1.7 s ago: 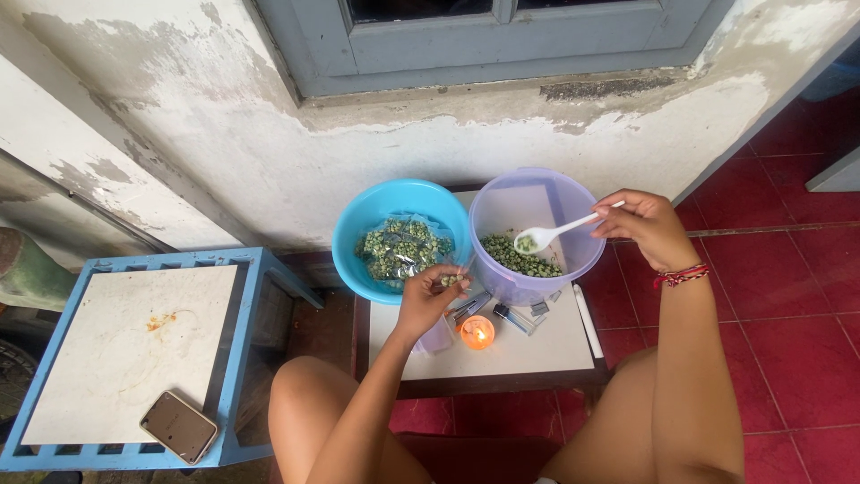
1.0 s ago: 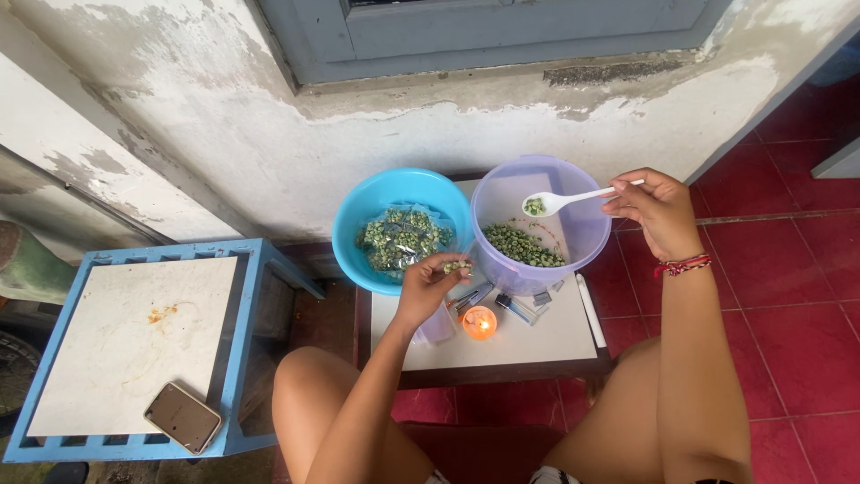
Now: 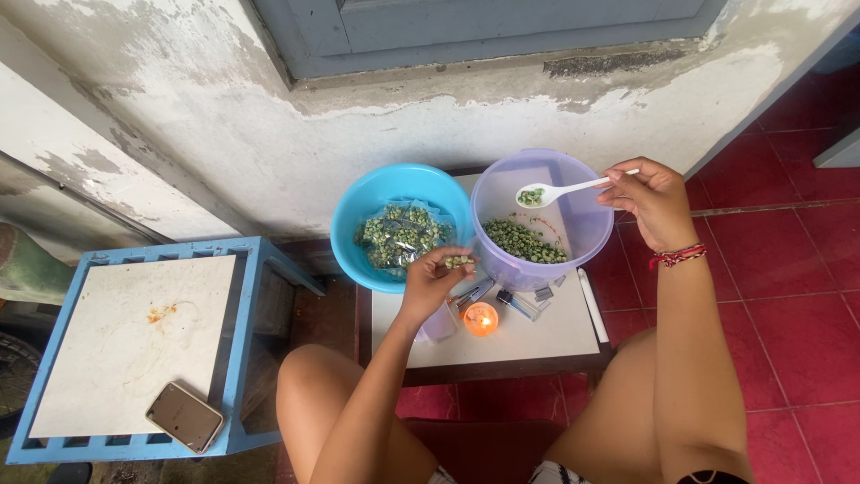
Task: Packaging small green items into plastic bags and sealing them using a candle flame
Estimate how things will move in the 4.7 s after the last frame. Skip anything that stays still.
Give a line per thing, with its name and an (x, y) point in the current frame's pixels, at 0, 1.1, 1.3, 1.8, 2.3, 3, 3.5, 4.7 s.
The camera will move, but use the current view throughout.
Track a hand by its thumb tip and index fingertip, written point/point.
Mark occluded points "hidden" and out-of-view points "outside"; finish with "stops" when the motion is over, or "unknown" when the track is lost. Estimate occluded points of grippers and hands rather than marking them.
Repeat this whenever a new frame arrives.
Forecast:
white plastic spoon: (562, 190) (563, 189) (561, 188) (528, 200) (520, 208) (506, 224) (502, 229) (546, 178)
left hand: (472, 268)/(470, 250) (475, 270)/(474, 253) (474, 269)/(474, 252) (480, 281)/(479, 265) (482, 283)/(482, 265) (486, 282)/(486, 264) (482, 270)/(485, 261) (464, 260)/(456, 253)
right hand: (610, 174)/(606, 172) (610, 171)/(610, 169) (608, 172)/(608, 170) (574, 177)/(570, 176) (565, 183)/(562, 182) (546, 204)/(541, 202) (540, 212)/(534, 211) (597, 162)/(598, 157)

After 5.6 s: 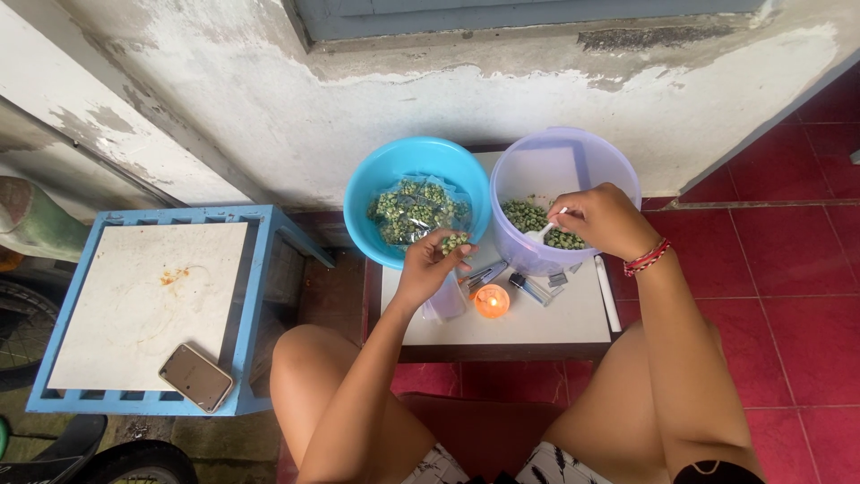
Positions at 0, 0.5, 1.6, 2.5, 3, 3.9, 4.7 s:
white plastic spoon: (548, 227) (549, 225) (580, 186) (573, 196) (563, 186) (548, 195) (532, 211)
small clear plastic bag of green pieces: (454, 243) (469, 239) (470, 236) (472, 240) (479, 244) (485, 253) (487, 253)
left hand: (468, 249)/(468, 237) (482, 245)/(482, 232) (481, 246)/(480, 230) (483, 249)/(481, 234) (487, 253)/(483, 245) (494, 267)/(489, 255) (492, 266)/(492, 253)
right hand: (562, 215)/(551, 221) (573, 213)/(561, 212) (630, 168)/(628, 167) (619, 175)/(616, 174) (614, 164)/(610, 164) (595, 172)/(595, 172) (576, 195)/(572, 192)

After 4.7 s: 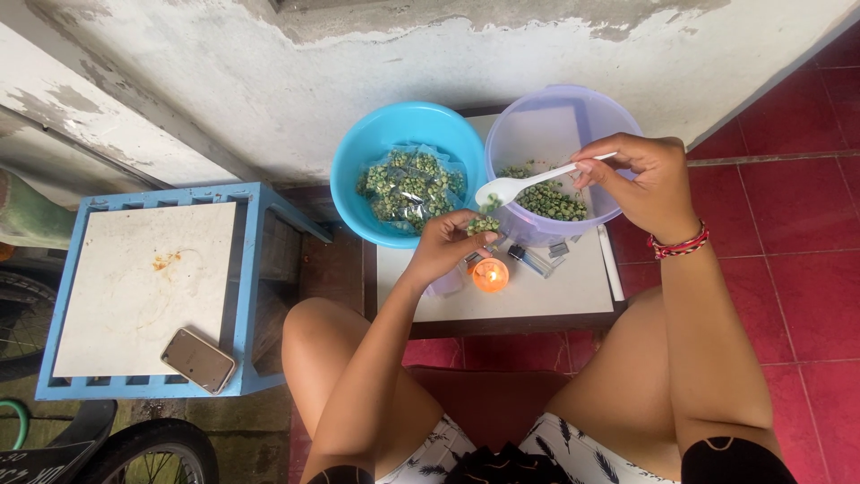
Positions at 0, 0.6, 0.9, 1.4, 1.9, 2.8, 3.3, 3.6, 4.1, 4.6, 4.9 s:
white plastic spoon: (531, 180) (530, 180) (528, 184) (528, 181) (571, 132) (582, 196) stops
small clear plastic bag of green pieces: (484, 226) (486, 223) (487, 225) (485, 223) (467, 212) (480, 270) (485, 312) (489, 338) (492, 338) (496, 345) (497, 350)
left hand: (490, 240)/(490, 225) (492, 225)/(491, 215) (490, 223)/(492, 216) (492, 224)/(490, 220) (474, 217)/(471, 210) (491, 278)/(482, 268) (501, 325)/(493, 311) (489, 320)/(489, 312) (488, 321)/(485, 313) (491, 324)/(489, 318) (493, 331)/(490, 320)
right hand: (578, 162)/(574, 159) (576, 161)/(572, 162) (574, 165)/(570, 165) (574, 163)/(571, 164) (632, 118)/(631, 121) (507, 277)/(511, 247) (497, 309)/(498, 298) (492, 328)/(494, 320) (494, 323)/(494, 318) (501, 326)/(498, 321) (499, 330)/(498, 324)

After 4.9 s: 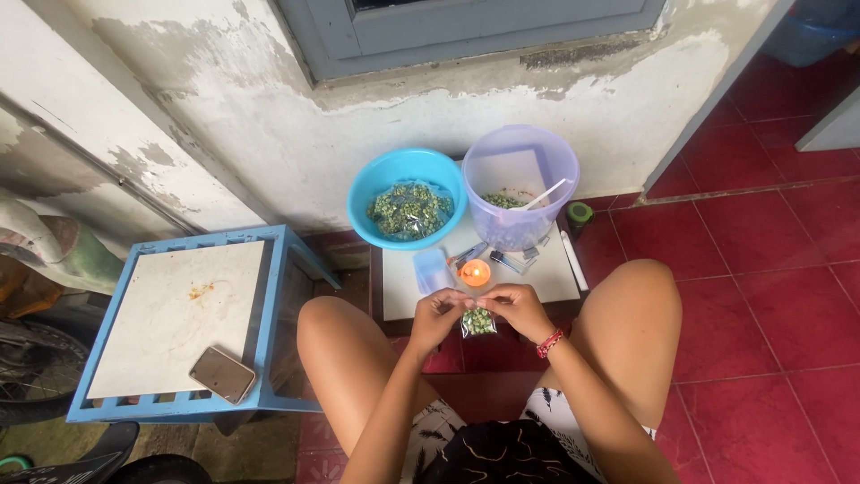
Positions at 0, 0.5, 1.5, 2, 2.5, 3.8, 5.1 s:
left hand: (474, 303)/(471, 295) (481, 321)/(476, 312) (465, 300)/(473, 287) (460, 302)/(473, 295) (475, 304)/(472, 293) (469, 301)/(471, 295) (472, 301)/(470, 301)

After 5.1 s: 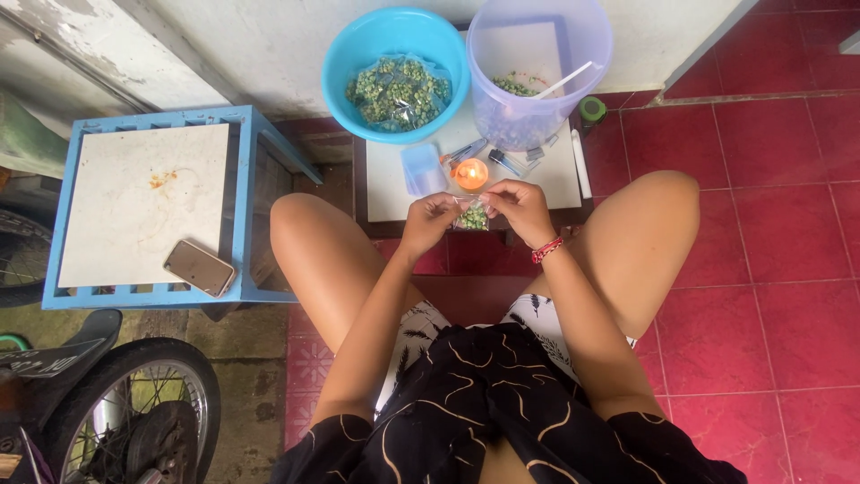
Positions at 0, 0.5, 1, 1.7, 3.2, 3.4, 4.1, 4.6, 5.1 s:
small clear plastic bag of green pieces: (470, 215) (467, 209) (462, 204) (462, 200) (473, 199) (466, 198) (475, 199) (465, 198) (477, 199)
left hand: (465, 205)/(462, 205) (456, 197)/(457, 200) (455, 191)/(455, 200) (453, 187)/(454, 198) (464, 186)/(464, 198) (456, 189)/(458, 199) (466, 188)/(467, 200) (455, 188)/(456, 202) (467, 187)/(467, 197)

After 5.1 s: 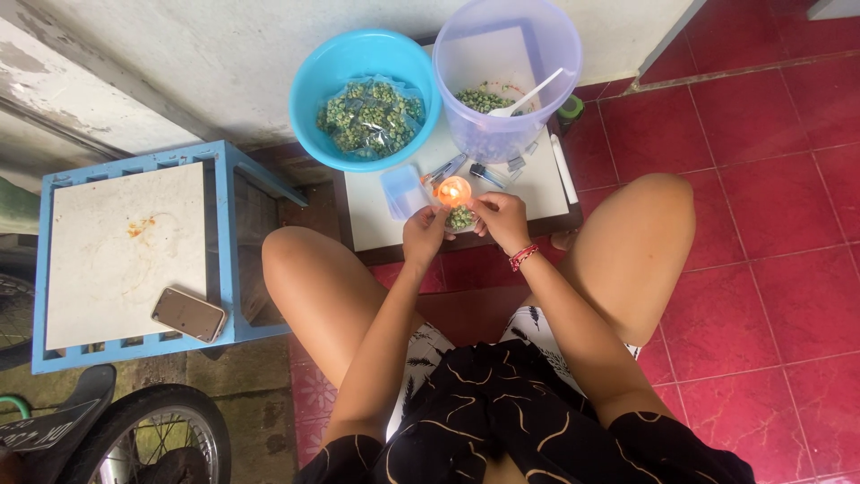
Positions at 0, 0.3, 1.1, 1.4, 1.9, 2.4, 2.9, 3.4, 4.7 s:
left hand: (448, 208)/(450, 217) (439, 208)/(441, 217) (463, 216)/(457, 221) (462, 219)/(456, 223) (457, 223)/(451, 223) (447, 215)/(448, 219) (437, 210)/(435, 216) (433, 207)/(433, 217) (444, 206)/(440, 211)

